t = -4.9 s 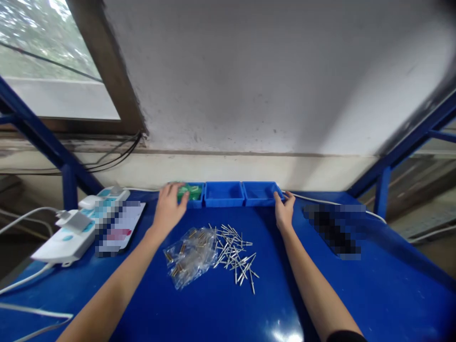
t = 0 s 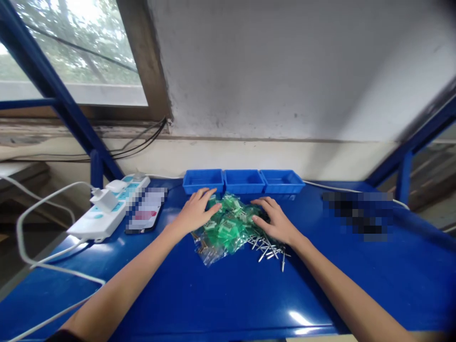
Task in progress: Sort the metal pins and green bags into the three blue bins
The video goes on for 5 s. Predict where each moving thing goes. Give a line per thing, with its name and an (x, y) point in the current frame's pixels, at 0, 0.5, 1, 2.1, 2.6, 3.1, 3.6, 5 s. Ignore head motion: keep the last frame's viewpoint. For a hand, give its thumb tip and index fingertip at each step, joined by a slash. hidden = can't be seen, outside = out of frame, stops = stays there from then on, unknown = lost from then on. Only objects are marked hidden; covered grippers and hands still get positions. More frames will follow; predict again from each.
pile of green bags: (229, 224) (230, 231) (236, 234) stops
small green bag: hidden hidden (232, 215) (205, 166) (206, 181) (206, 181) hidden hidden
small green bag: hidden hidden hidden hidden hidden (237, 211) (199, 169) hidden
left hand: (219, 207)/(219, 192) (225, 220)/(227, 206) (230, 223)/(242, 224) (211, 178)/(211, 174) (228, 197)/(229, 199) (234, 215)/(239, 219) (220, 181)/(217, 175) (225, 192)/(221, 189)
right hand: (252, 217)/(250, 204) (244, 227)/(236, 212) (240, 213)/(234, 211) (254, 212)/(247, 208) (257, 208)/(254, 210) (249, 216)/(243, 213) (259, 207)/(251, 201) (259, 205)/(252, 197)

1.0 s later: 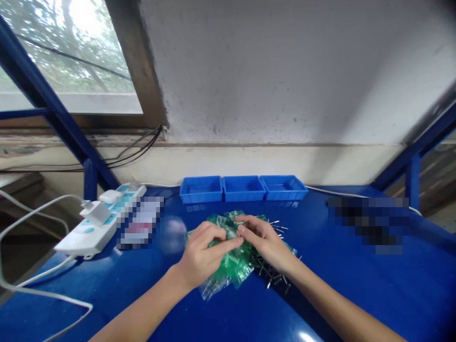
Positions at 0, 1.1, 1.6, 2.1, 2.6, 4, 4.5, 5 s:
small green bag: (231, 229) (201, 175) (202, 191) (202, 191) hidden hidden hidden hidden
small green bag: hidden hidden hidden (236, 223) (195, 178) hidden hidden hidden
left hand: (229, 239)/(242, 240) (208, 188)/(208, 183) (226, 207)/(228, 210) (233, 228)/(239, 232) (218, 191)/(215, 183) (224, 202)/(219, 198) (239, 218)/(239, 205) (234, 220)/(241, 214)
right hand: (239, 226)/(233, 223) (254, 224)/(247, 219) (257, 219)/(254, 222) (250, 230)/(243, 226) (259, 218)/(251, 211) (259, 216)/(252, 207) (251, 222)/(246, 218) (250, 216)/(247, 222)

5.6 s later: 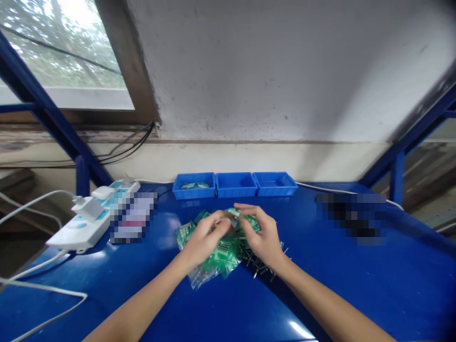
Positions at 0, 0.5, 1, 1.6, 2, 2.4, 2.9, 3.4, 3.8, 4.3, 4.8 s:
small green bag: (232, 218) (193, 171) hidden hidden hidden hidden hidden hidden hidden hidden hidden
small green bag: hidden hidden hidden (246, 213) (228, 219) (234, 212) (177, 155) hidden hidden hidden hidden
small green bag: hidden hidden hidden hidden hidden hidden hidden (237, 218) (223, 216) (199, 184) hidden
left hand: (230, 220)/(237, 225) (202, 185)/(200, 178) (224, 226)/(227, 225) (224, 226)/(227, 226) (219, 212)/(227, 216) (224, 226)/(231, 225) (179, 164)/(179, 155) (220, 219)/(224, 220) (220, 213)/(223, 221) (210, 202)/(211, 195) (219, 232)/(217, 228)
right hand: (242, 219)/(239, 217) (248, 212)/(245, 205) (238, 229)/(238, 213) (251, 213)/(249, 212) (242, 224)/(232, 223) (241, 211)/(233, 220) (250, 217)/(235, 212) (241, 213)/(242, 215) (234, 230)/(227, 230) (252, 211)/(248, 208) (234, 230)/(230, 224)

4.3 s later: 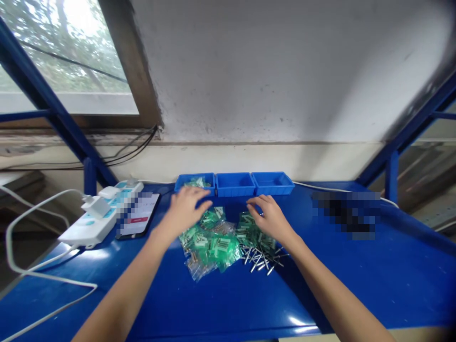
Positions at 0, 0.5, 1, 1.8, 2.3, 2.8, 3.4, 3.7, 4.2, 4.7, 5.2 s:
small green bag: hidden hidden hidden (225, 220) (197, 167) hidden hidden hidden hidden hidden hidden
small green bag: hidden hidden hidden hidden (186, 235) (185, 222) (220, 226) (190, 171) hidden hidden hidden
small green bag: hidden hidden hidden hidden hidden hidden hidden hidden (217, 213) (227, 212) (224, 206)
left hand: (208, 201)/(209, 194) (217, 228)/(215, 225) (196, 231)/(194, 216) (227, 238)/(225, 232) (195, 185)/(195, 176) (189, 228)/(185, 224) (215, 222)/(225, 229) (184, 181)/(187, 172) (219, 216)/(215, 211) (215, 217)/(223, 224) (217, 203)/(221, 206)
right hand: (248, 208)/(244, 206) (231, 227)/(227, 221) (227, 236)/(224, 230) (233, 221)/(229, 223) (240, 221)/(229, 212) (231, 227)/(226, 220) (235, 226)/(227, 224) (227, 242)/(218, 236) (231, 234)/(225, 223) (234, 213)/(230, 223) (237, 224)/(226, 218)

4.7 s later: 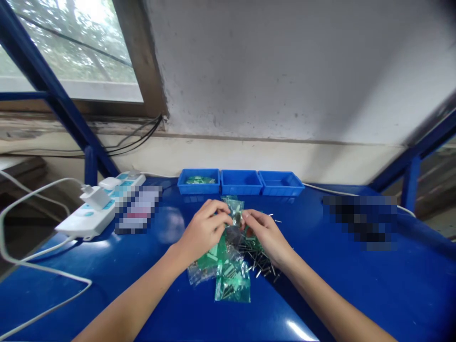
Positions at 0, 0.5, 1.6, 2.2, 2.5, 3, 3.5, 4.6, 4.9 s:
small green bag: hidden hidden hidden (253, 213) (242, 219) (192, 175) hidden hidden hidden
small green bag: hidden hidden hidden hidden hidden hidden hidden (271, 239) (276, 221)
left hand: (222, 216)/(230, 224) (225, 201)/(228, 204) (230, 202)/(229, 201) (232, 217)/(242, 217) (232, 209)/(240, 226) (214, 206)/(213, 191) (224, 227)/(226, 224) stops
right hand: (242, 213)/(238, 223) (246, 226)/(235, 218) (247, 215)/(244, 214) (262, 208)/(256, 202) (245, 235)/(228, 231) (262, 207)/(260, 205) (257, 216)/(259, 212) (269, 244)/(273, 242) (278, 225)/(288, 227)

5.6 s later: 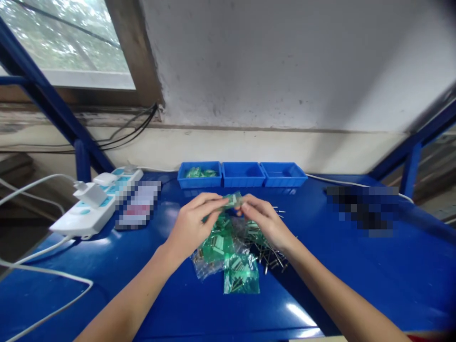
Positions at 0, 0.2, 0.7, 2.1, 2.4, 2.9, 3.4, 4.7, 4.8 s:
small green bag: (233, 200) (237, 199) (199, 168) hidden hidden hidden hidden hidden hidden
small green bag: hidden hidden (199, 235) (188, 136) hidden hidden hidden hidden hidden
clear bag of pins: hidden hidden hidden hidden hidden hidden hidden (301, 160) (279, 164)
left hand: (219, 208)/(229, 203) (226, 214)/(234, 210) (208, 175)/(201, 167) (195, 157)/(196, 146) (207, 220)/(207, 207) (206, 219)/(203, 211) (194, 213)/(195, 216) (193, 235)/(193, 226) (194, 233)/(191, 229)
right hand: (239, 209)/(233, 211) (242, 203)/(237, 207) (242, 212)/(237, 193) (247, 211)/(239, 203) (245, 207)/(240, 203) (230, 227)/(225, 220) (230, 229)/(225, 222) (303, 181)/(306, 167) (297, 167)/(292, 156)

